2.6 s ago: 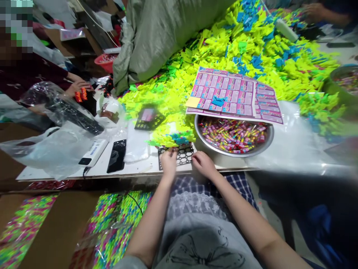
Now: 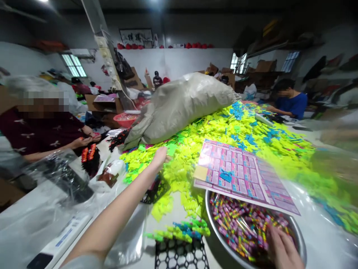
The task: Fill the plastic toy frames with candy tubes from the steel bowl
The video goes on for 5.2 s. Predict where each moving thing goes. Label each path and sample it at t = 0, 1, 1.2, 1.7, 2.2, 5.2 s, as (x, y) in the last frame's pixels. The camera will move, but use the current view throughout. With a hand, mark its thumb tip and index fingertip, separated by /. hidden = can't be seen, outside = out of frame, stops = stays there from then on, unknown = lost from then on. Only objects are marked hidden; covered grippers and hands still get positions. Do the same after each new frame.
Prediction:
green plastic toy frame: (171, 150) (232, 254) (238, 268) outside outside outside
left hand: (166, 148)/(171, 150) (237, 243)/(224, 212) (236, 249)/(235, 220) outside/(246, 227) outside/(258, 245) outside
right hand: (267, 229)/(265, 228) outside outside outside outside outside

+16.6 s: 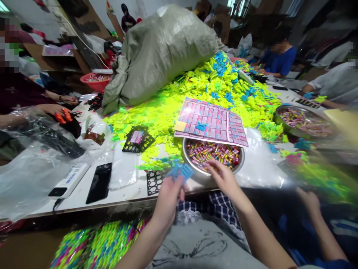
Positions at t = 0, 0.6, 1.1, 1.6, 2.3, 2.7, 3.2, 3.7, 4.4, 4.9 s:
blue plastic toy frame: (182, 172) (172, 185) (175, 178) (177, 176) (182, 174) (183, 177) (176, 177) (180, 177) (185, 178) (178, 183)
pink and yellow candy tube: hidden hidden (204, 161) (191, 174) (192, 175) (197, 174) (186, 181) (188, 182) (195, 183) (188, 186)
left hand: (183, 175)/(183, 180) (174, 187)/(169, 182) (180, 182)/(172, 165) (181, 178)/(173, 166) (179, 183)/(173, 168) (187, 181)/(187, 191) (181, 182)/(182, 188) (185, 181)/(180, 191) (191, 184)/(189, 193) (184, 187)/(182, 195)
right hand: (209, 167)/(205, 163) (211, 146)/(208, 145) (207, 161)/(203, 158) (194, 177)/(189, 174) (194, 176)/(191, 174) (199, 179)/(197, 174) (188, 183)/(185, 182) (190, 182)/(185, 183) (197, 186)/(192, 185) (190, 190)/(185, 170)

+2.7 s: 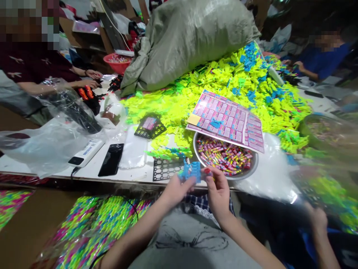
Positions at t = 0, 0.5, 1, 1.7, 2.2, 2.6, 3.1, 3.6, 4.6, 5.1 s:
blue plastic toy frame: (191, 170) (184, 169) (189, 170) (194, 172) (186, 175) (185, 180) (191, 196) (184, 200) (144, 170) (152, 162)
pink and yellow candy tube: (207, 171) (194, 176) (197, 177) (204, 180) (196, 181) (196, 186) (200, 203) (197, 209) hidden hidden
left hand: (196, 175)/(194, 185) (189, 175)/(188, 181) (195, 175)/(187, 184) (199, 179)/(195, 187) (191, 180)/(188, 188) (192, 187)/(190, 193) (196, 202)/(192, 210) (193, 206)/(192, 210) (156, 176)/(156, 174) (159, 166)/(160, 166)
right hand: (208, 176)/(207, 171) (196, 177)/(192, 176) (199, 177)/(192, 177) (206, 183)/(200, 181) (197, 185)/(194, 164) (196, 191)/(191, 173) (201, 207)/(196, 188) (197, 208)/(200, 186) (188, 184)/(183, 180) (191, 176)/(186, 176)

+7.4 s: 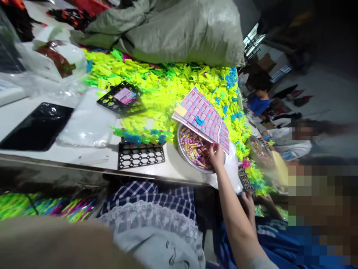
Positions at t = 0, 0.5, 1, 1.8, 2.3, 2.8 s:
green plastic toy frame: hidden hidden hidden hidden (158, 104) (165, 111)
right hand: (212, 147)/(211, 144) (176, 105)/(176, 99) (160, 101)/(160, 99) (159, 106)/(158, 107) (156, 117)/(157, 111) (169, 113)/(165, 107)

